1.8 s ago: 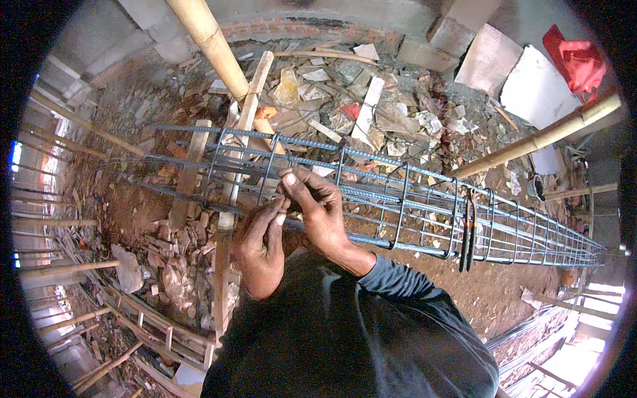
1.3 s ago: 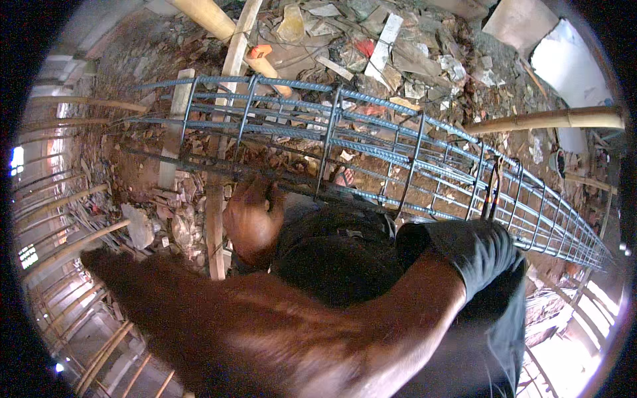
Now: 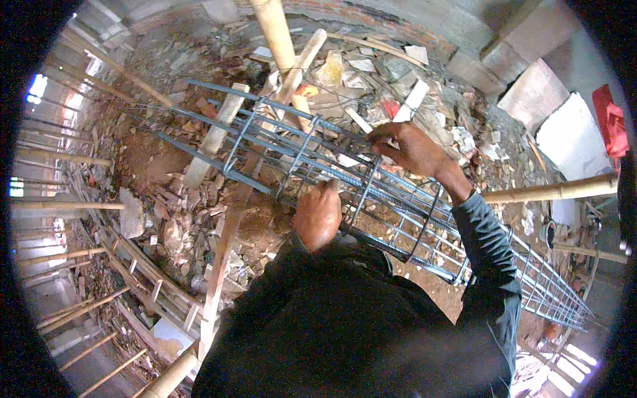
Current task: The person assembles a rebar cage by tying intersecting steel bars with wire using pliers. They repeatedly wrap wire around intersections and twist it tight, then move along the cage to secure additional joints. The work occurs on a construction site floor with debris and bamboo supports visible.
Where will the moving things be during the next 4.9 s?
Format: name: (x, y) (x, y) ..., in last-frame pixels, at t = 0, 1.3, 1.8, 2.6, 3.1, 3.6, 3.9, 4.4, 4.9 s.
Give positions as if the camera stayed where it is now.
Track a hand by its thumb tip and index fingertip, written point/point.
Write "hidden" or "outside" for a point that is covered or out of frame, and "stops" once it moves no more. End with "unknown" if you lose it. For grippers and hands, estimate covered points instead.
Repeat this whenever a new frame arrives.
thin tie wire: (348, 151) (312, 144) (331, 140) (371, 144) (384, 148) (370, 162) (367, 172) (340, 172) (339, 181)
left hand: (331, 196)/(331, 189) (284, 174)/(287, 166) (285, 170)/(291, 161) (285, 165)/(289, 157) (263, 183)/(269, 177) (327, 201)/(327, 193) (340, 192)/(340, 189) (333, 181)/(333, 180) (330, 199)/(331, 186)
right hand: (375, 152)/(368, 141) (338, 147)/(336, 138) (363, 149)/(360, 135) (414, 161)/(412, 149) (417, 164)/(413, 151) (402, 169)/(398, 157) (390, 173)/(388, 168) (356, 171)/(351, 164) (359, 172)/(351, 165)

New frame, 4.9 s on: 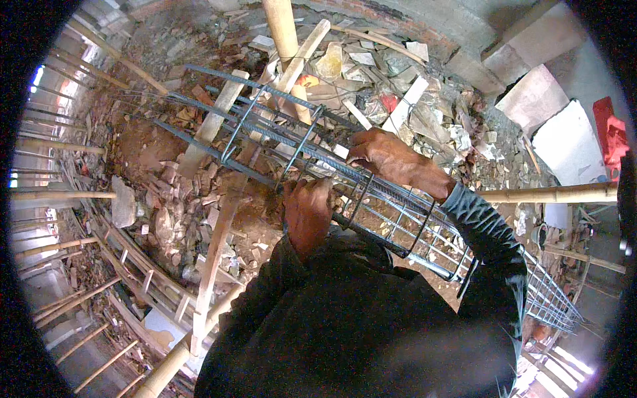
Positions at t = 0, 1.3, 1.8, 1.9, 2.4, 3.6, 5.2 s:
thin tie wire: (339, 173) (372, 190) (372, 191) (371, 190) (371, 188) (373, 180) (380, 171)
left hand: (329, 192)/(331, 178) (369, 190)/(361, 198) (371, 187)/(359, 196) (373, 186)/(360, 196) (367, 199)/(357, 197) (362, 194)/(357, 196) (417, 155)/(422, 141)
right hand: (360, 165)/(352, 157) (389, 192)/(388, 186) (379, 216)/(375, 199) (377, 216)/(374, 198) (372, 199)/(388, 186) (381, 181)/(383, 169) (375, 191)/(373, 179)

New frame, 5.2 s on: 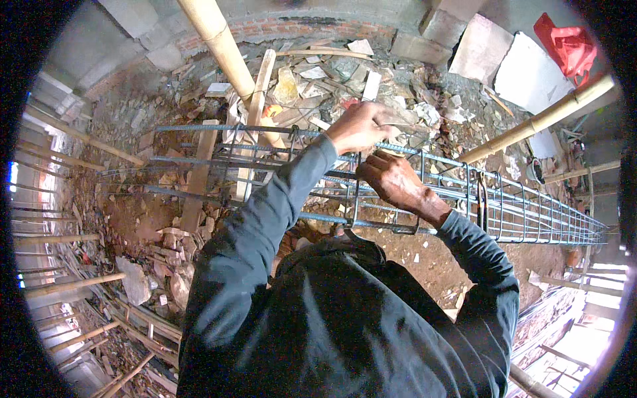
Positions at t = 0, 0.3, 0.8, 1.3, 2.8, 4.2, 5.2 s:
black-handled tying pliers: (482, 205) (482, 205) (482, 205) (484, 202) (399, 166) (400, 158) (398, 143)
left hand: (390, 135)/(390, 121) (325, 136)/(320, 109) (289, 175)/(282, 156) (281, 167)/(277, 155) (288, 163)/(283, 155) stops
right hand: (365, 180)/(360, 171) (365, 171)/(368, 168) (413, 165)/(423, 152) (474, 218)/(488, 200) (429, 170)/(424, 162) (428, 158)/(436, 152) (426, 136)/(421, 124)

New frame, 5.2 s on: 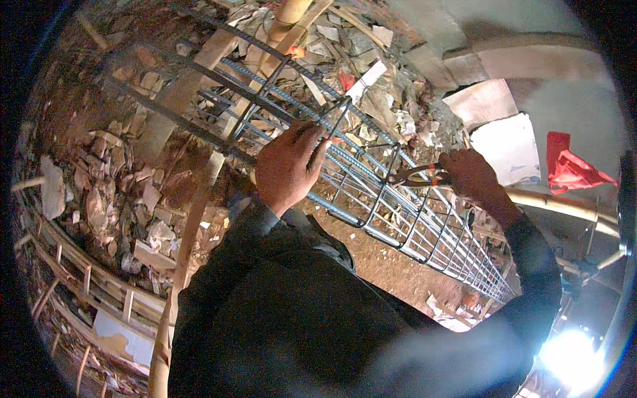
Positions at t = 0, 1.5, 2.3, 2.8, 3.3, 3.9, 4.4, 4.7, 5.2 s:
black-handled tying pliers: (428, 176) (428, 193) (426, 189) (436, 194) (434, 200) (433, 199) (431, 201) (431, 208) (433, 185)
left hand: (326, 143)/(322, 130) (330, 143)/(325, 131) (330, 147)/(327, 137) (338, 148)/(329, 145) (340, 147)/(332, 141) (338, 147)/(329, 143) (336, 146)/(329, 142) (331, 144)/(328, 135) (415, 178)/(410, 163)
right hand: (444, 178)/(445, 166) (431, 204)/(448, 216) (446, 199)/(451, 180) (447, 212)/(455, 207) (445, 235)/(441, 204) (446, 218)/(449, 194) (443, 234)/(452, 223) (443, 246)/(447, 228) (418, 212)/(429, 196)

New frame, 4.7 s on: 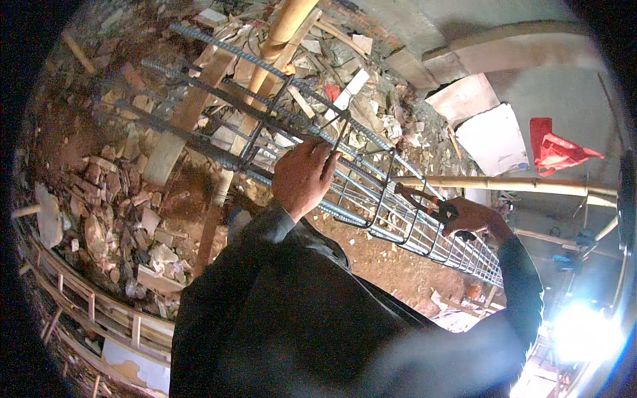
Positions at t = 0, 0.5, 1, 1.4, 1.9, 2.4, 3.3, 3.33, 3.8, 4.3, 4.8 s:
black-handled tying pliers: (428, 204) (429, 183) (403, 201) (395, 193) (396, 197) (405, 199) stops
thin tie wire: hidden hidden (354, 175) (344, 173) (327, 167) (342, 155) (261, 159) (260, 160) (277, 184) (285, 201) (307, 172)
left hand: (335, 155)/(331, 147) (412, 178)/(406, 165) (390, 153)/(391, 149) (370, 121)/(375, 116) (345, 90)/(354, 82) (365, 94)/(365, 79) (274, 101)/(268, 73) (269, 102)/(262, 74) (270, 149)/(274, 128) (269, 175)/(272, 162) (281, 165)/(280, 164)
right hand: (443, 237)/(444, 220) (417, 209)/(425, 193) (403, 220)/(402, 201) (382, 206)/(397, 199) (388, 211)/(405, 203) (338, 199)/(329, 190) (287, 217)/(276, 224) (287, 216)/(274, 224) (292, 228)/(285, 209) (310, 225)/(305, 207) (330, 186)/(335, 172)

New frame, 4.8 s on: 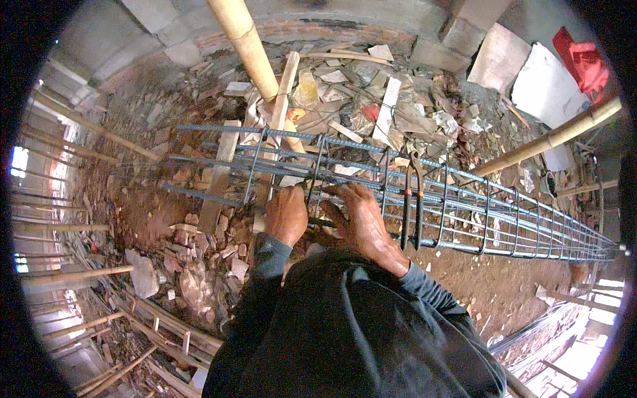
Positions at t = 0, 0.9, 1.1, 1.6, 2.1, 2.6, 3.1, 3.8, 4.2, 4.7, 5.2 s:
thin tie wire: (313, 199) (320, 172) (317, 173) (316, 174) (315, 174) (315, 180) (312, 177) (295, 172) (293, 174) (289, 183) (289, 183)
left hand: (295, 199)/(295, 198) (305, 183)/(303, 188) (306, 181)/(304, 188) (309, 181)/(307, 183) (304, 185)/(304, 180) (295, 199)/(304, 184) (309, 172)/(308, 166) (305, 163)/(304, 150) (300, 164)/(292, 151) (301, 174)/(292, 155) (197, 317)/(173, 282)
right hand: (327, 206)/(330, 192) (325, 154)/(334, 149) (325, 164)/(329, 151) (325, 160)/(326, 156) (323, 168)/(327, 157) (324, 174)/(329, 164) (327, 181)/(326, 173) (325, 178)/(315, 168) (328, 171)/(324, 155) (350, 175)/(359, 141) (411, 213)/(429, 181)

